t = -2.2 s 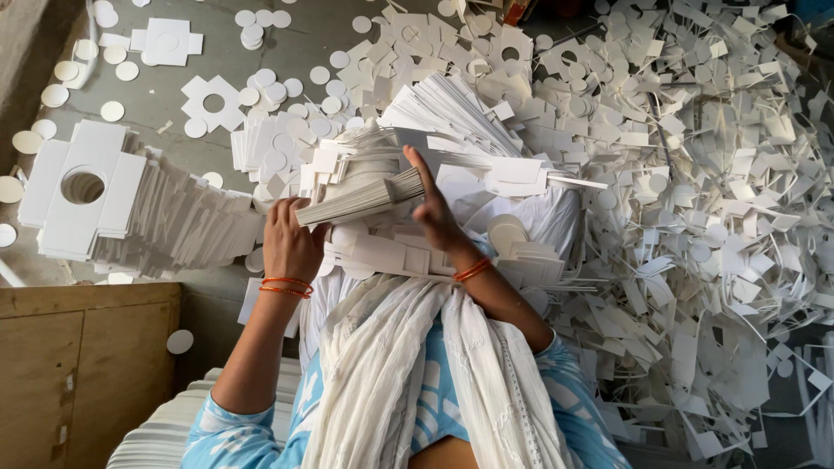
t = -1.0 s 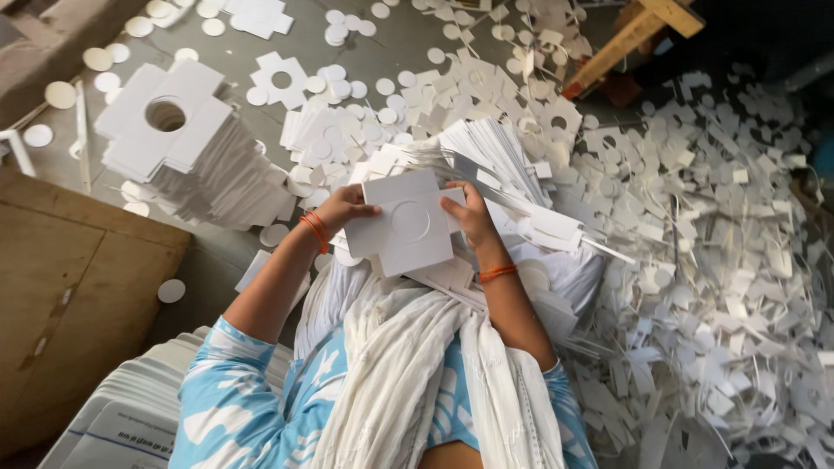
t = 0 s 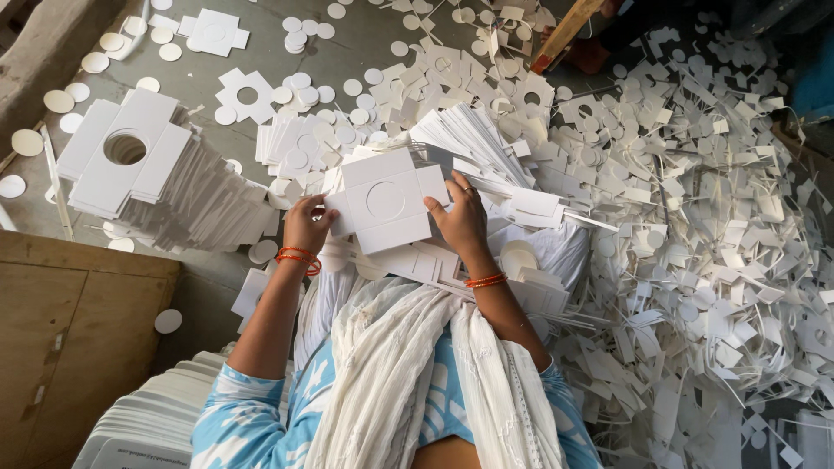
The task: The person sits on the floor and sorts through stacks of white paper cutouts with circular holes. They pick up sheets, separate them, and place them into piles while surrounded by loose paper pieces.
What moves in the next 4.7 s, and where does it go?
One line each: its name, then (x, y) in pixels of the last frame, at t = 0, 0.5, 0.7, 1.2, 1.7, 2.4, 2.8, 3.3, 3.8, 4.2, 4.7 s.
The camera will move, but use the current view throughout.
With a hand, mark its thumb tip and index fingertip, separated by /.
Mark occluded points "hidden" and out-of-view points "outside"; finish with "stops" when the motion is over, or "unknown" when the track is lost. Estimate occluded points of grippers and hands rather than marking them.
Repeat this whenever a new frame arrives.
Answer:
stack of white cross-shaped cutouts: (386, 199) (382, 200) (408, 210) (464, 254) (454, 277) (444, 258) (447, 255) (455, 237) (397, 195) (245, 237) (261, 297)
small stack of white paper discs: hidden hidden hidden hidden hidden (443, 266) (451, 275) (517, 255) stops
left hand: (336, 211)/(324, 197) (331, 207)/(311, 180) (340, 230)/(340, 205) (380, 275)/(409, 257) (394, 311)/(406, 306) (392, 291)/(397, 287) (406, 278)/(416, 280) (430, 275)/(455, 255) (375, 199)/(359, 164) (234, 246)/(232, 223) (269, 301)/(261, 304)
right hand: (425, 201)/(448, 183) (437, 189)/(439, 178) (472, 201)/(475, 183) (510, 240)/(514, 222) (488, 228)/(489, 231) (451, 280)/(468, 252) (464, 291)/(471, 285) (556, 234)/(556, 193) (480, 202)/(490, 192) (503, 227)/(506, 209) (540, 246)/(545, 238)

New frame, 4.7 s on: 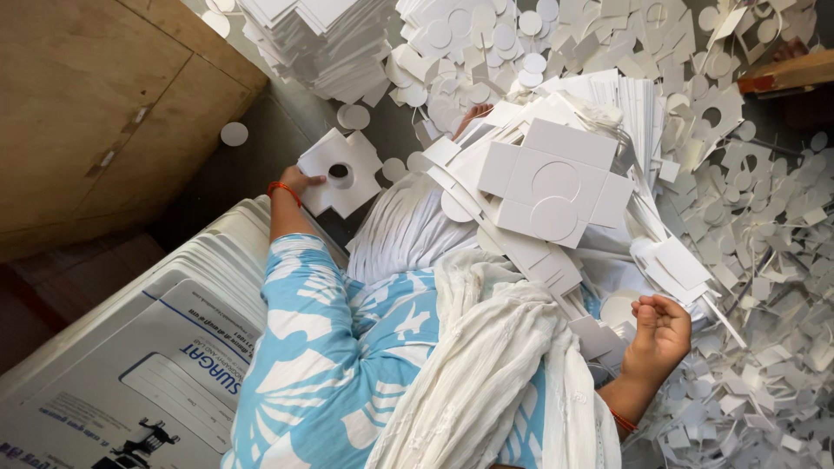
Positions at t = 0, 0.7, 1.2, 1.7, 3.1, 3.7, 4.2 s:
stack of white cross-shaped cutouts: (554, 182) (554, 182) (554, 182) (555, 182) (563, 238) (588, 201) (568, 214)
small stack of white paper discs: hidden hidden hidden hidden (560, 249) (585, 227) (625, 311)
left hand: (338, 173)/(327, 169) (315, 167)/(277, 151) (453, 92)/(454, 77) (488, 149)/(495, 117) (510, 241)/(529, 233) (540, 221)/(557, 204) (515, 211)/(556, 185)
right hand: (645, 304)/(655, 299) (589, 293)/(607, 277) (596, 219)/(610, 203) (588, 181)/(588, 167) (649, 193)/(634, 177) (567, 226)/(589, 224) (809, 352)/(812, 310)

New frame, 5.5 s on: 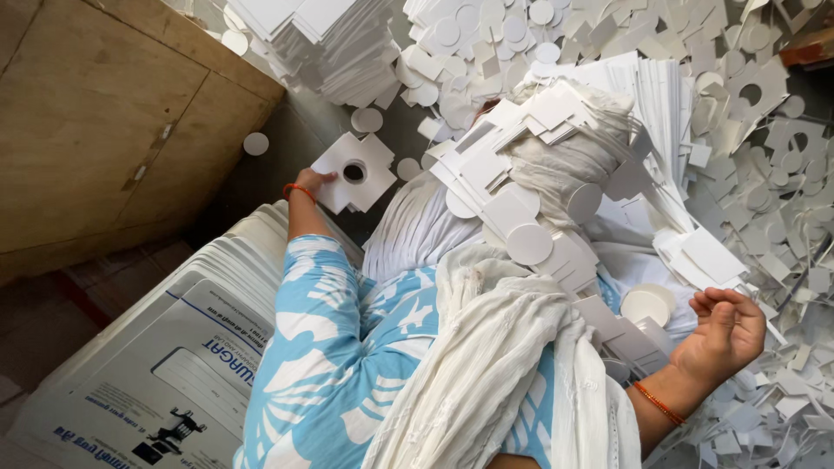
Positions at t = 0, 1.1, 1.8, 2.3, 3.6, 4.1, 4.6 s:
bunch of white paper trim scraps: (547, 254) (521, 261) (530, 244) (650, 263) (687, 335) hidden hidden
left hand: (350, 168)/(333, 175) (437, 138)/(433, 133) (469, 88)/(474, 90) (616, 99)/(610, 81) (509, 150)/(524, 130) (490, 230)/(510, 216) (520, 230)/(547, 229)
right hand: (726, 302)/(723, 298) (719, 357)/(686, 348) (681, 309)/(671, 292) outside outside (637, 358)/(629, 354) (592, 260)/(638, 246)

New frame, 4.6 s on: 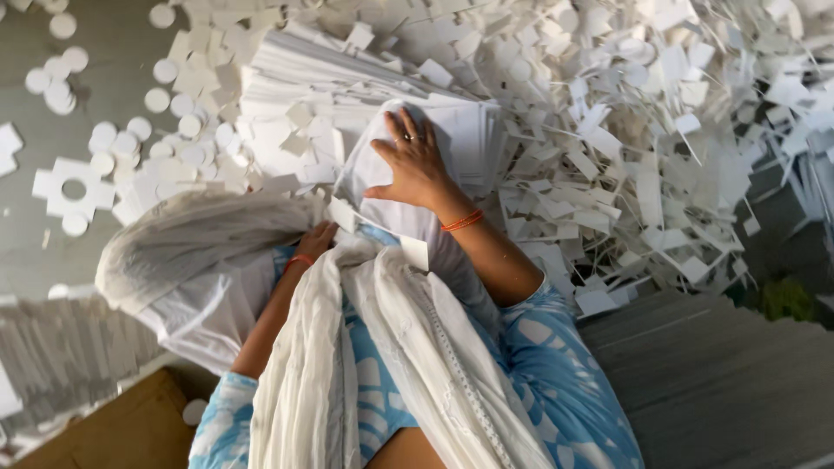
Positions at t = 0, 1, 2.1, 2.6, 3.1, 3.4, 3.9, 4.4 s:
stack of long white die-cut sheets: hidden hidden (338, 152) (348, 156) (349, 169) (353, 160) (384, 125) (381, 93)
left hand: (348, 228)/(356, 203) (357, 255)/(365, 232) (290, 177)/(294, 146) (316, 143)/(324, 100) (299, 175)/(298, 156) (294, 157)/(290, 147) (318, 113)/(325, 101) (306, 84)/(317, 76)

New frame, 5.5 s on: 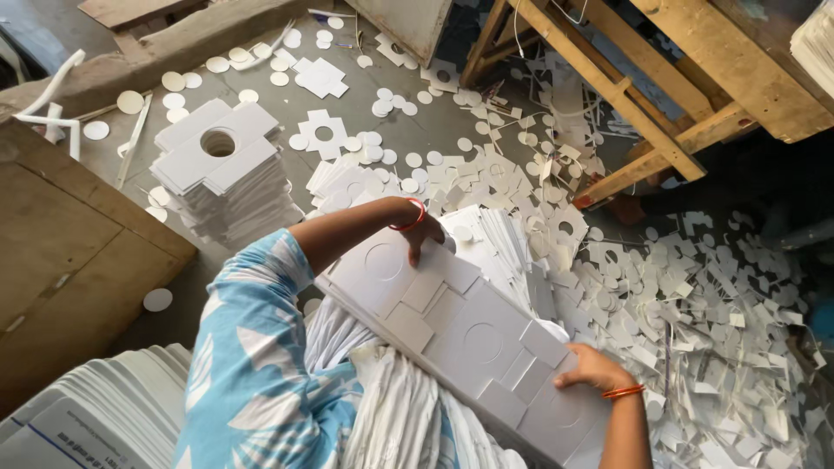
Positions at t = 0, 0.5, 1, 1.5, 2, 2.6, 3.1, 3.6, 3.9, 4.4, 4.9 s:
stack of long white die-cut sheets: (480, 343) (473, 355) (463, 348) (441, 354) (428, 361) (423, 356) (424, 378) (424, 365) (413, 356) (420, 352) (431, 348)
left hand: (413, 268)/(438, 249) (409, 273)/(442, 236) (328, 211)/(332, 226) (318, 203)/(336, 222) (302, 196)/(322, 219) (312, 223)/(305, 216) (301, 238)/(287, 242) (297, 223)/(299, 219) (312, 240)/(297, 215) (537, 402)/(566, 356) outside/(524, 432)
right hand: (555, 383)/(547, 356) (563, 397)/(570, 360) outside/(588, 446) outside/(613, 434) outside/(601, 418) (589, 444)/(589, 429) outside/(610, 453) outside/(595, 432) (594, 438)/(580, 423) (613, 432)/(602, 446) outside

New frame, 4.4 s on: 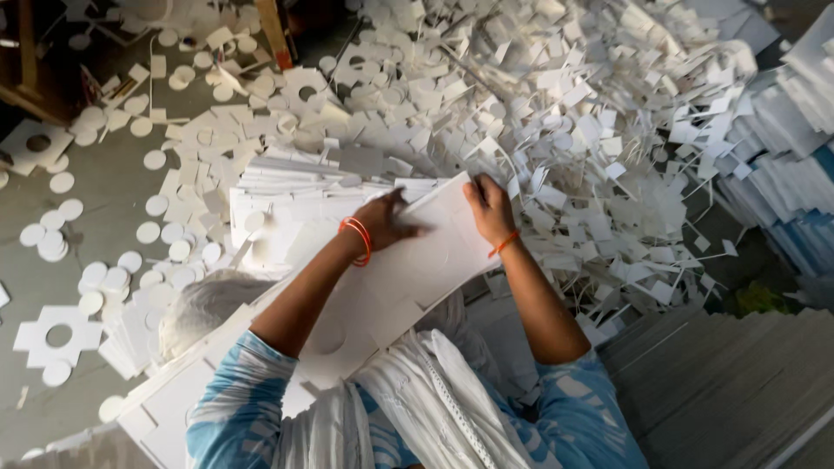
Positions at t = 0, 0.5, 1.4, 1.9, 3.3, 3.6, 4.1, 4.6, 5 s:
stack of long white die-cut sheets: (332, 326) (323, 325) (323, 373) (323, 370) (316, 380) (324, 367) (300, 393) (322, 367) (313, 377)
left hand: (417, 235)/(394, 184) (453, 292)/(430, 266) (454, 350)/(465, 303) (419, 355)/(452, 332) (397, 370)/(428, 356) (393, 339)/(431, 329) (398, 394)/(427, 386) (380, 340)/(413, 330) (389, 370)/(421, 364)
right hand: (465, 182)/(474, 195) (488, 195)/(483, 226) (446, 256)/(468, 279) (441, 267)/(455, 293) (398, 290)/(407, 320) (470, 279)/(471, 299) (361, 308)/(378, 330) (501, 289)/(466, 291) (441, 290)/(453, 318)

